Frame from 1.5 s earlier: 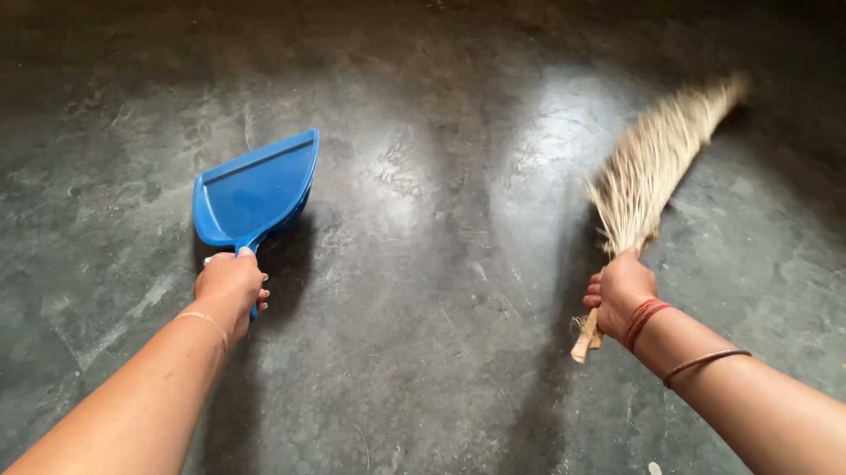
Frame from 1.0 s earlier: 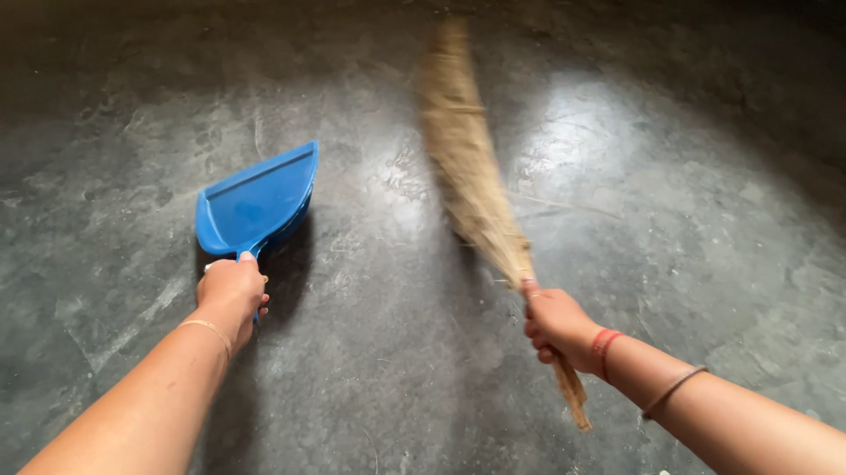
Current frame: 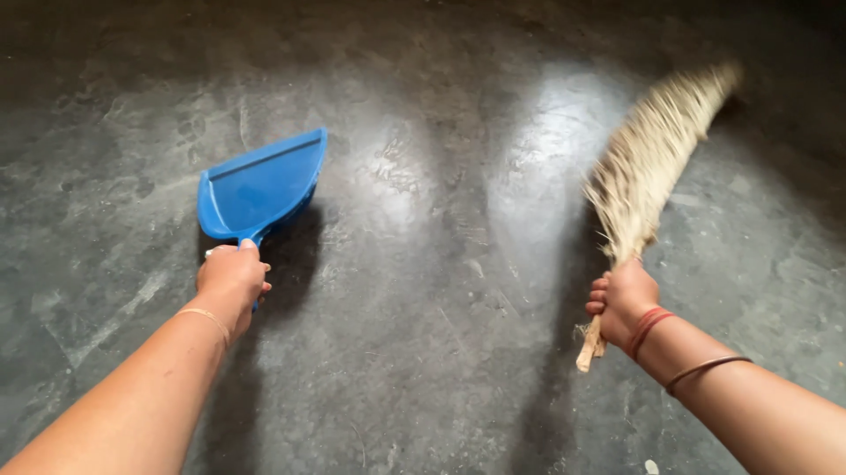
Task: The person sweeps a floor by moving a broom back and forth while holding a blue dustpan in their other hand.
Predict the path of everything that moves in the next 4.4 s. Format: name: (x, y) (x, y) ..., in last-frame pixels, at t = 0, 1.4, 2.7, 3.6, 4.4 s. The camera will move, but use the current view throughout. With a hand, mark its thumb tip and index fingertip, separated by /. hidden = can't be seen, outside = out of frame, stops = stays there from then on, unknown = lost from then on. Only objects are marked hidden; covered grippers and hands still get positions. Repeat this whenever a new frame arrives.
blue plastic dustpan: (259, 191) (240, 185) (228, 189) (241, 196) (247, 193)
straw hand broom: (641, 185) (582, 134) (400, 162) (581, 177) (471, 139)
left hand: (248, 241)/(262, 262) (226, 229)/(242, 258) (217, 232)/(238, 264) (234, 239)/(241, 260) (242, 236)/(247, 256)
right hand: (631, 255)/(613, 275) (613, 225)/(594, 257) (503, 229)/(504, 268) (599, 247)/(592, 277) (568, 223)/(562, 262)

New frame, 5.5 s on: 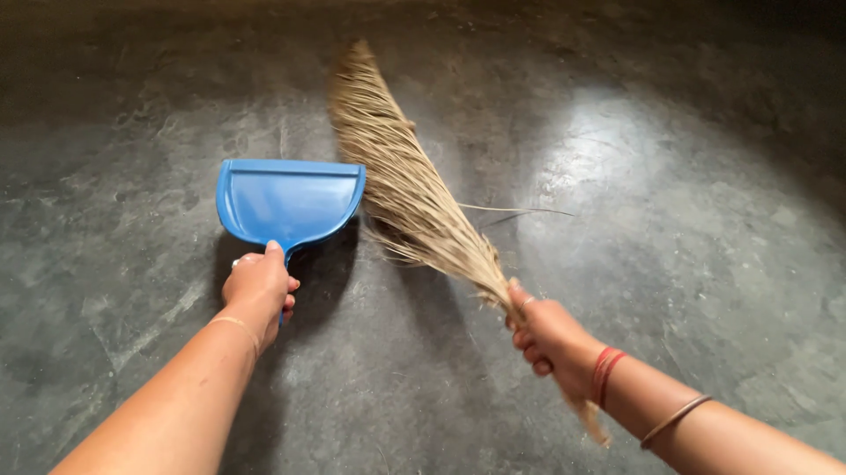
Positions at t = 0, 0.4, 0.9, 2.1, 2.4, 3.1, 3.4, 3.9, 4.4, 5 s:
blue plastic dustpan: (288, 206) (291, 201) (311, 215) (301, 205) (304, 216) (283, 208) (295, 202) (286, 210) (275, 209) (299, 216)
straw hand broom: (426, 211) (532, 157) (641, 213) (667, 205) (629, 223) (427, 184) (562, 152) (651, 197) (470, 203) (578, 153)
left hand: (272, 243)/(287, 270) (273, 242)/(287, 268) (279, 254)/(286, 278) (277, 246)/(289, 272) (284, 251)/(291, 280) (288, 257)/(275, 275) (297, 256)/(286, 273) (308, 274)/(284, 274) (294, 277)/(291, 286) (311, 276)/(305, 286)
right hand: (515, 284)/(513, 329) (593, 249)/(573, 290) (650, 284)/(639, 315) (676, 290)/(649, 313) (634, 289)/(616, 316) (532, 250)/(548, 293) (630, 243)/(620, 284) (660, 261)/(642, 289) (534, 275)/(535, 313) (638, 245)/(611, 279)

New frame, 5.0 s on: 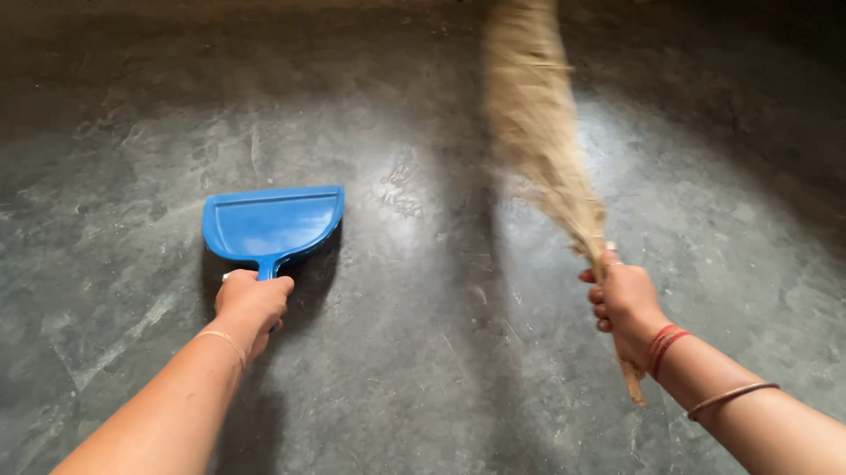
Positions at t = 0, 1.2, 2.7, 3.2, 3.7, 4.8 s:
blue plastic dustpan: (272, 227) (280, 207) (278, 192) (277, 181) (274, 187) (281, 197)
straw hand broom: (550, 158) (452, 178) (416, 191) (642, 199) (535, 197) (615, 188)
left hand: (287, 288)/(280, 298) (289, 282)/(281, 286) (287, 290)/(277, 279) (284, 290)/(272, 274) (297, 274)/(273, 268) (291, 269)/(287, 270)
right hand: (611, 246)/(586, 281) (538, 231)/(540, 276) (498, 285)/(522, 297) (606, 268)/(615, 275) (536, 285)/(548, 296) (587, 252)/(601, 265)

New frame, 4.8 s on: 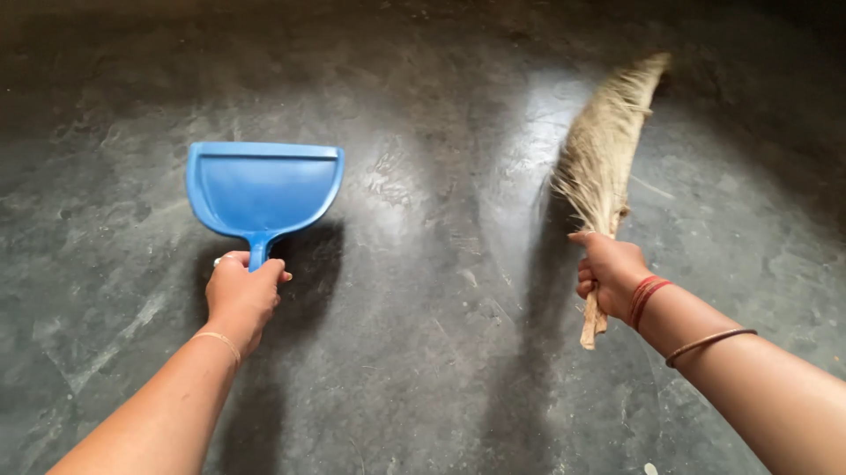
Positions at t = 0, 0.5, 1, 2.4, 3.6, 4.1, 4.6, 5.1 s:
blue plastic dustpan: (263, 193) (258, 205) (258, 209) (241, 211) (276, 225) (276, 214) (296, 221) (245, 217)
straw hand broom: (599, 172) (433, 189) (452, 143) (488, 140) (390, 190) (558, 133) (616, 191) (402, 204)
left hand: (276, 265)/(273, 267) (274, 251)/(277, 272) (270, 270)/(275, 282) (279, 269)/(269, 284) (268, 253)/(278, 275) (276, 251)/(280, 266) (279, 264)/(283, 277) (254, 260)/(269, 270)
right hand: (574, 237)/(588, 249) (499, 289)/(505, 295) (533, 247)/(548, 253) (541, 222)/(544, 252) (483, 247)/(502, 279) (595, 210)/(579, 240) (621, 253)/(609, 278) (492, 266)/(507, 303)

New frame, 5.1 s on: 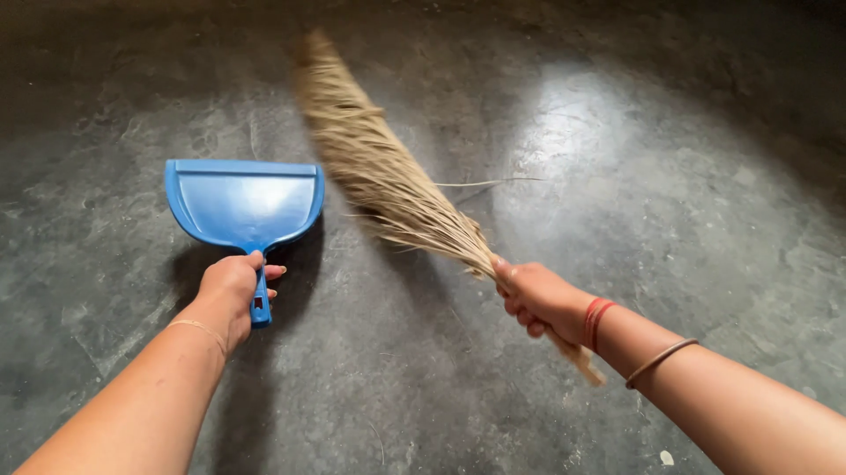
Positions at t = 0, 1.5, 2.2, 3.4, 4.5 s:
blue plastic dustpan: (246, 210) (251, 214) (272, 221) (290, 215) (260, 225)
straw hand broom: (403, 195) (394, 194) (620, 181) (595, 145) (414, 173)
left hand: (256, 253)/(272, 263) (221, 233)/(250, 262) (224, 233)/(247, 264) (240, 228)/(271, 259) (235, 222)/(233, 276)
right hand: (495, 258)/(510, 294) (492, 252)/(502, 292) (628, 245)/(608, 273) (616, 211)/(608, 242) (524, 233)/(540, 279)

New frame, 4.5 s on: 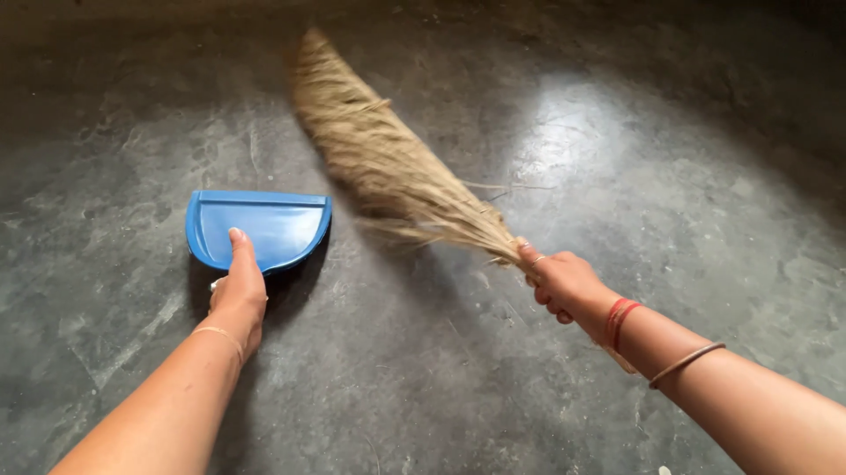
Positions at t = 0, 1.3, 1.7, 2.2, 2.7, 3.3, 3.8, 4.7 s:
blue plastic dustpan: (258, 232) (238, 216) (249, 215) (271, 212) (263, 213) (283, 216) (270, 222) (254, 208)
straw hand broom: (412, 182) (391, 207) (479, 160) (606, 201) (437, 199) (563, 156) (519, 194) (564, 152)
left hand: (234, 229)/(231, 284) (215, 225)/(239, 235) (214, 225)/(252, 244) (216, 225)/(246, 241) (206, 228)/(248, 240) (219, 231)/(249, 252) (216, 231)/(246, 260) (232, 230)/(246, 258)
right hand: (521, 242)/(538, 288) (495, 267)/(516, 309) (579, 229)/(562, 274) (566, 283)/(578, 292) (490, 315)/(508, 315) (576, 268)/(577, 274) (544, 290)/(545, 304) (587, 254)/(591, 274)

